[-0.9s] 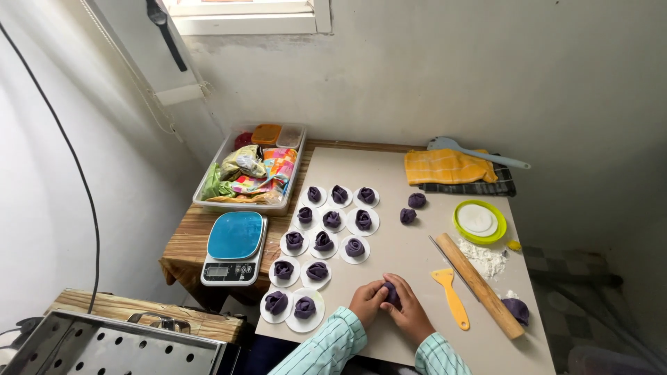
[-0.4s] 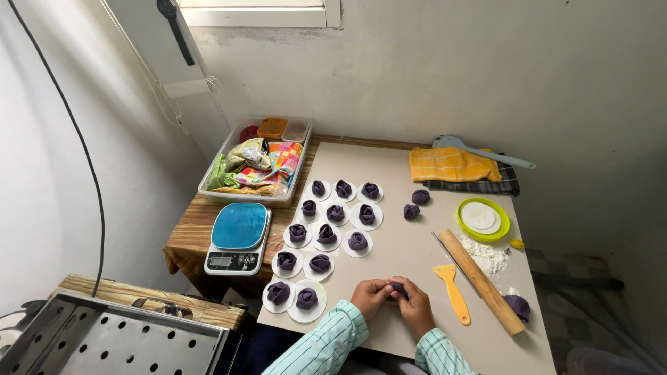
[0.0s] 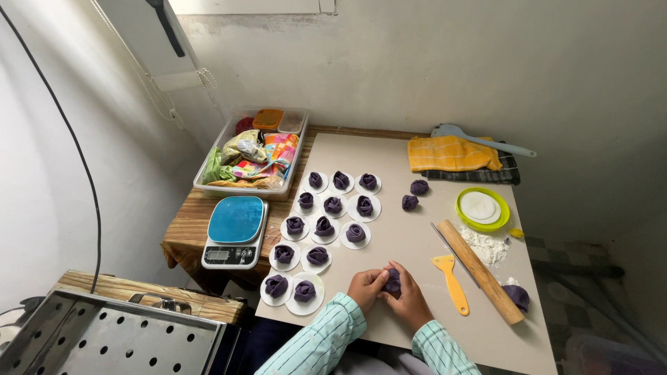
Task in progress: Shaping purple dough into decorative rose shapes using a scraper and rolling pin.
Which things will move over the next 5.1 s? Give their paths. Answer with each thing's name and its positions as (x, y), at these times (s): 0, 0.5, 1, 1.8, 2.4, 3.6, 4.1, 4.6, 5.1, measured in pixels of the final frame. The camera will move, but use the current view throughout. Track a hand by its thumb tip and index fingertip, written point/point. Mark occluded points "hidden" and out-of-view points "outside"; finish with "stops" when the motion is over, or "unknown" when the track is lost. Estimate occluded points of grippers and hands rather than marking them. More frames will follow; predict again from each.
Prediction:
left hand: (387, 273)/(388, 287) (389, 275)/(394, 288) (385, 274)/(393, 275) (399, 287)/(396, 276) (397, 282)/(392, 276) (387, 272)/(396, 272) (397, 286)/(394, 279) (391, 280)/(394, 283) (388, 277)/(395, 283)
right hand: (379, 293)/(391, 263) (391, 283)/(391, 274) (390, 284)/(388, 261) (384, 289)/(381, 263) stops

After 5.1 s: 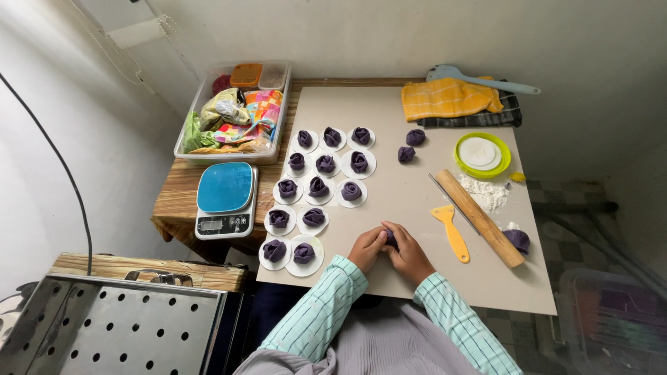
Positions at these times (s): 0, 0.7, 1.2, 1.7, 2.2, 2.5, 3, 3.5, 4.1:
purple dough piece: (390, 239) (387, 237) (387, 238) (400, 228) (394, 232) (388, 230) (398, 233) (401, 224) (393, 234)
left hand: (385, 230)/(393, 236) (384, 229)/(391, 228) (380, 227)/(389, 234) (392, 233)/(397, 223) (398, 242)/(395, 223) (388, 234)/(389, 226) (387, 232)/(391, 236) (387, 242)/(391, 231) (301, 288)/(308, 294)
right hand: (381, 246)/(382, 222) (382, 246)/(382, 221) (380, 248)/(384, 225) (399, 234)/(402, 221) (400, 231)/(397, 227) (386, 241)/(385, 218) (397, 235)/(396, 228) (402, 237)/(405, 214) (345, 250)/(341, 236)

